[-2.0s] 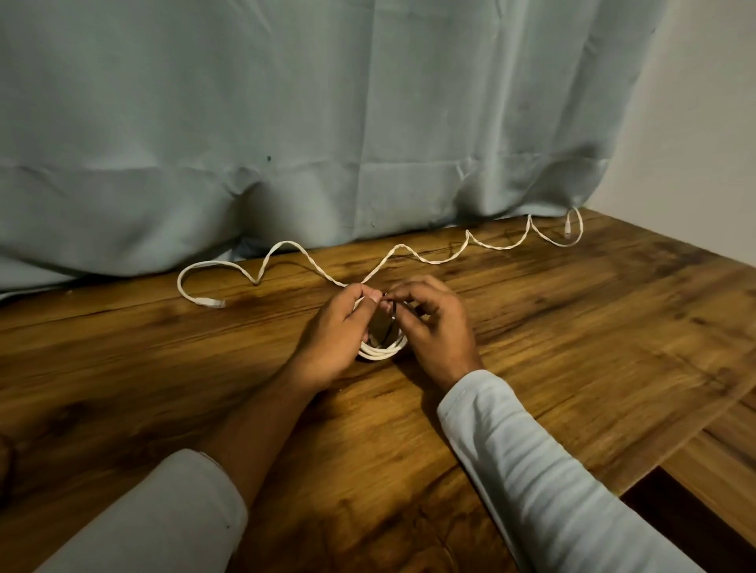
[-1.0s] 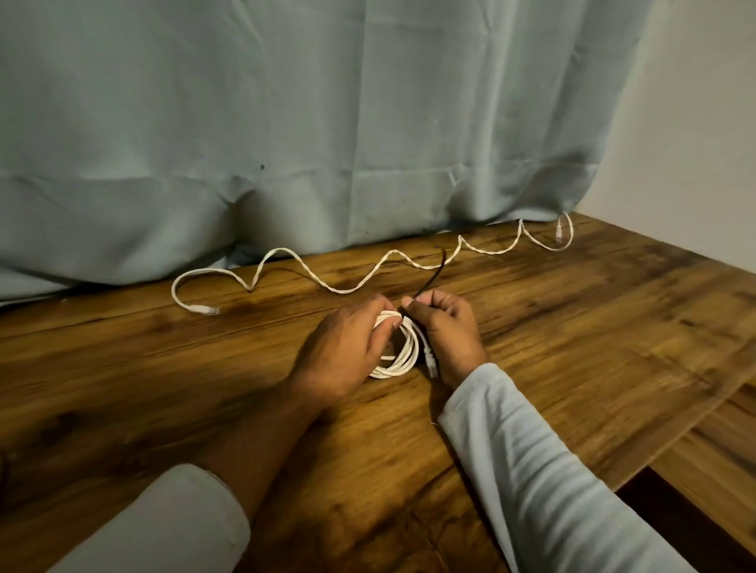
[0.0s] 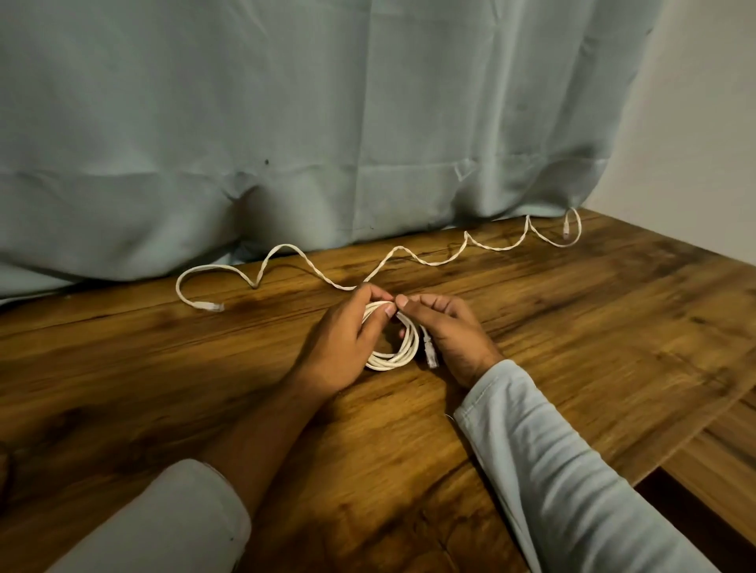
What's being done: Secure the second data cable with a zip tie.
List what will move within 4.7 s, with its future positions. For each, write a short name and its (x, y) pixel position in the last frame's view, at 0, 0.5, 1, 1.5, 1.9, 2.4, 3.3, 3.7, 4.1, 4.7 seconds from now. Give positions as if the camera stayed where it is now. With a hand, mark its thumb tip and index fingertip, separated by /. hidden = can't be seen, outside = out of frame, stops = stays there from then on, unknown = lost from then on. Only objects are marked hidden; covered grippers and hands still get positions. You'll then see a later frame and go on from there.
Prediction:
right hand: (401, 301)/(389, 313) (396, 336)/(384, 322) (380, 318)/(383, 312) (397, 297)/(403, 309) (402, 302)/(408, 310) (400, 299)/(393, 305) (390, 334)/(390, 328) (387, 316)/(391, 302) (398, 298)/(405, 312) (404, 300)/(401, 302)

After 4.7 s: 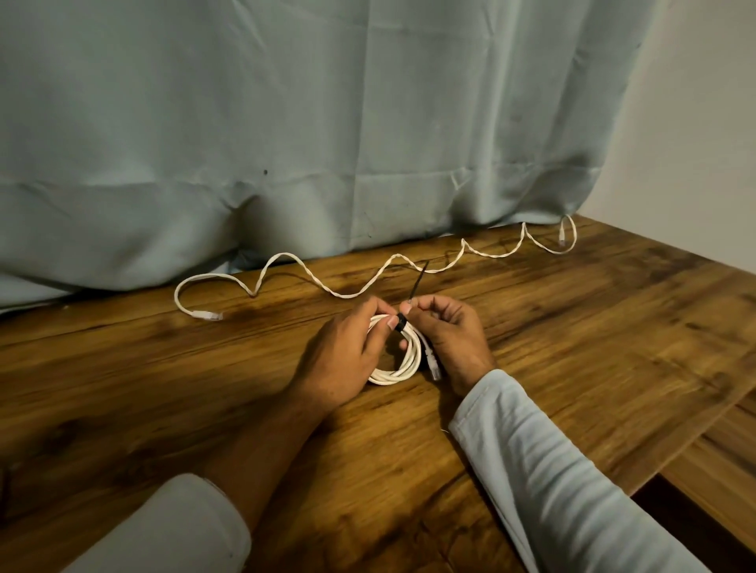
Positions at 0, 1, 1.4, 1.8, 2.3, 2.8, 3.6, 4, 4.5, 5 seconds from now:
coiled white data cable: (395, 351) (387, 346) (385, 344) (384, 342) (383, 350) (384, 348) (377, 341) (372, 335) stops
black zip tie: (403, 318) (389, 320) (389, 314) (389, 311) (392, 317) (392, 320) (393, 315) (388, 309) stops
left hand: (391, 316)/(393, 318) (379, 306)/(394, 310) (379, 305)/(389, 315) (378, 309)/(390, 302) (384, 323)/(391, 314) (388, 327)/(388, 309) (389, 319)/(388, 297) (381, 310)/(380, 292) stops
right hand: (402, 308)/(399, 310) (385, 337)/(382, 333) (382, 324)/(389, 303) (390, 314)/(392, 316) (390, 319)/(392, 325) (401, 311)/(398, 315) (407, 309)/(403, 310) (408, 305)/(402, 299) stops

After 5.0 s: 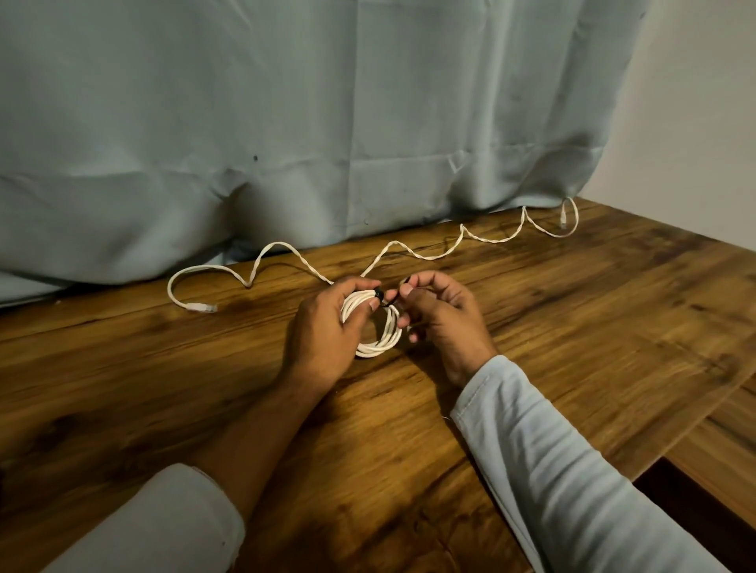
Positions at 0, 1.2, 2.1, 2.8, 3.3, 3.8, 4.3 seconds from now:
right hand: (402, 291)/(401, 286) (396, 305)/(386, 299) (400, 303)/(393, 301) (396, 302)/(395, 294) (400, 289)/(397, 284) (391, 300)/(389, 295) (391, 297)/(388, 288)

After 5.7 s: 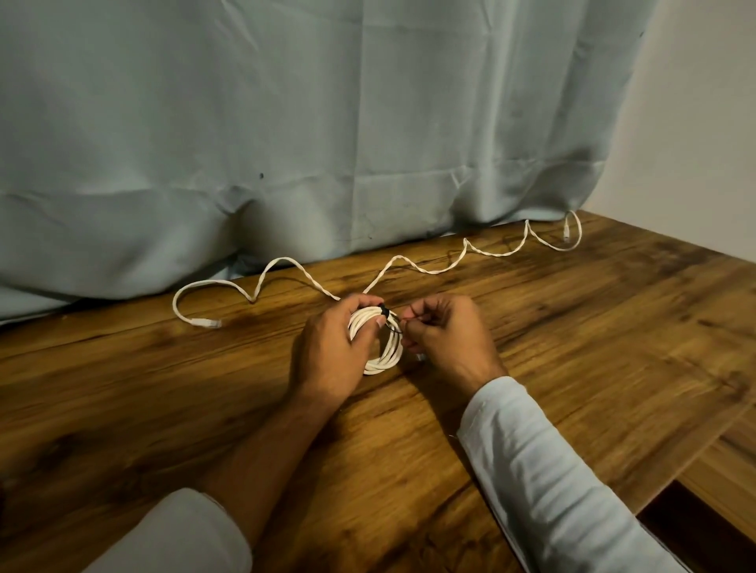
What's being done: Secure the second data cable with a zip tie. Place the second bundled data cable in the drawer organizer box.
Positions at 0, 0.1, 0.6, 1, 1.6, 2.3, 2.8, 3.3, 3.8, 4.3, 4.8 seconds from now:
coiled white data cable: (376, 340) (376, 341) (378, 341) (376, 341) (375, 341) (373, 339) (369, 343) (370, 347) (370, 347) (357, 354) (416, 345)
black zip tie: (387, 314) (387, 315) (391, 314) (387, 313) (387, 313) (383, 310) (377, 312) (373, 317) (371, 317) (355, 323) (422, 314)
left hand: (377, 316)/(380, 299) (377, 316)/(381, 298) (383, 317)/(385, 299) (382, 317)/(384, 299) (380, 319)/(384, 300) (380, 316)/(373, 302) (376, 308)/(371, 309) (363, 310)/(365, 313) (359, 301)/(362, 305) (337, 311)/(347, 315) (403, 321)/(410, 315)
right hand: (406, 324)/(399, 323) (405, 323)/(398, 322) (405, 317)/(396, 316) (402, 322)/(390, 313) (398, 318)/(395, 297) (393, 311)/(390, 310) (384, 316)/(383, 313) (378, 326)/(378, 310) (382, 330)/(380, 314) (369, 333)/(363, 317) (430, 325)/(432, 311)

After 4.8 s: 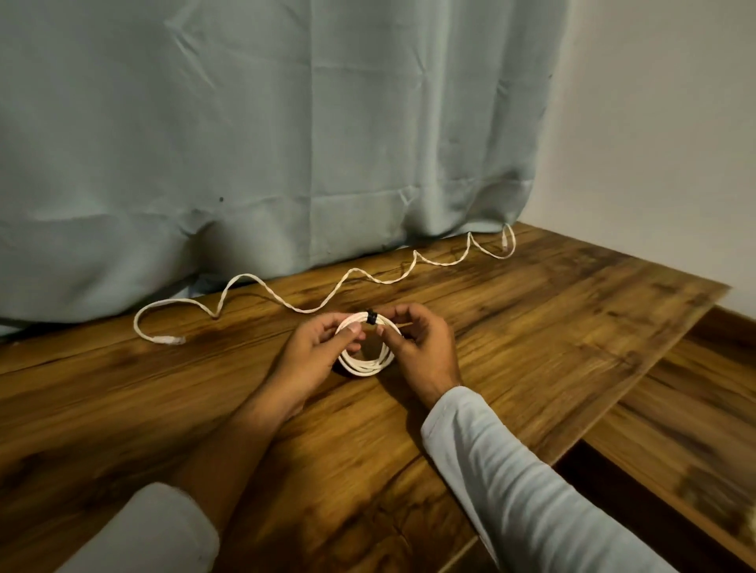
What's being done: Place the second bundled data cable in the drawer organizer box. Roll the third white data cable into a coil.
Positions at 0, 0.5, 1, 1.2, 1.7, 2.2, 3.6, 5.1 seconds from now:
coiled white data cable: (367, 345) (511, 358) outside outside outside outside hidden hidden
black zip tie: (372, 318) (519, 330) outside outside outside outside hidden hidden
twisted white data cable: (347, 273) (347, 273) (347, 273) (347, 273) (347, 273) (347, 273) (347, 276) (406, 337)
left hand: (356, 325)/(363, 320) (491, 340)/(489, 333) outside outside outside outside (198, 344)/(179, 324) (257, 299)/(276, 302)
right hand: (380, 328)/(380, 315) (547, 352)/(538, 342) outside outside outside outside (262, 341)/(268, 341) (308, 371)/(315, 366)

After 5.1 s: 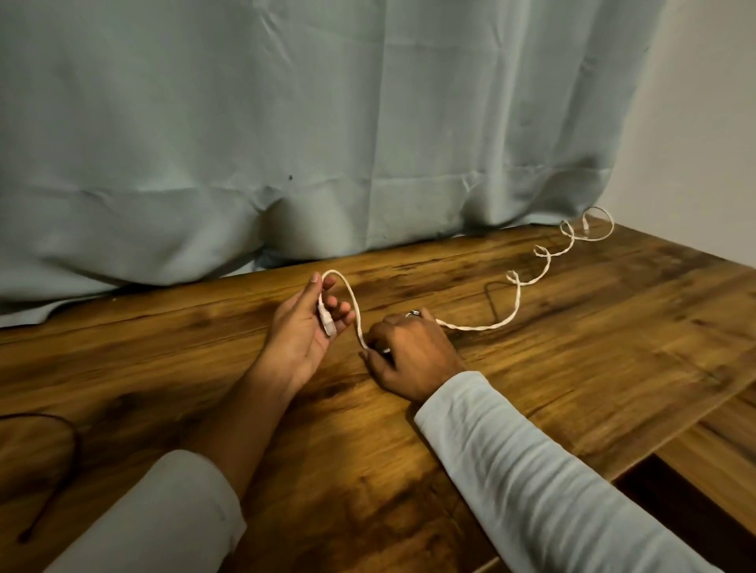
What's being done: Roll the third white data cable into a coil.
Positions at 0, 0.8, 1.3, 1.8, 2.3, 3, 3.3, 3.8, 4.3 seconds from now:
twisted white data cable: (461, 327) (521, 346) (509, 337) (387, 306) (381, 312) (429, 306) (373, 299) (363, 312) (331, 322)
left hand: (320, 276)/(338, 280) (365, 294)/(375, 320) (367, 291)/(377, 326) (359, 283)/(351, 322) (349, 289)/(370, 289) (349, 291)/(369, 299) (359, 294)/(376, 312) (342, 283)/(347, 299) (312, 277)/(328, 284)
right hand: (364, 349)/(370, 345) (384, 312)/(381, 305) (390, 300)/(385, 305) (400, 293)/(399, 303) (391, 315)/(390, 314) (354, 334)/(354, 326) (378, 300)/(374, 291) (374, 309)/(376, 310) (356, 349)/(354, 341)

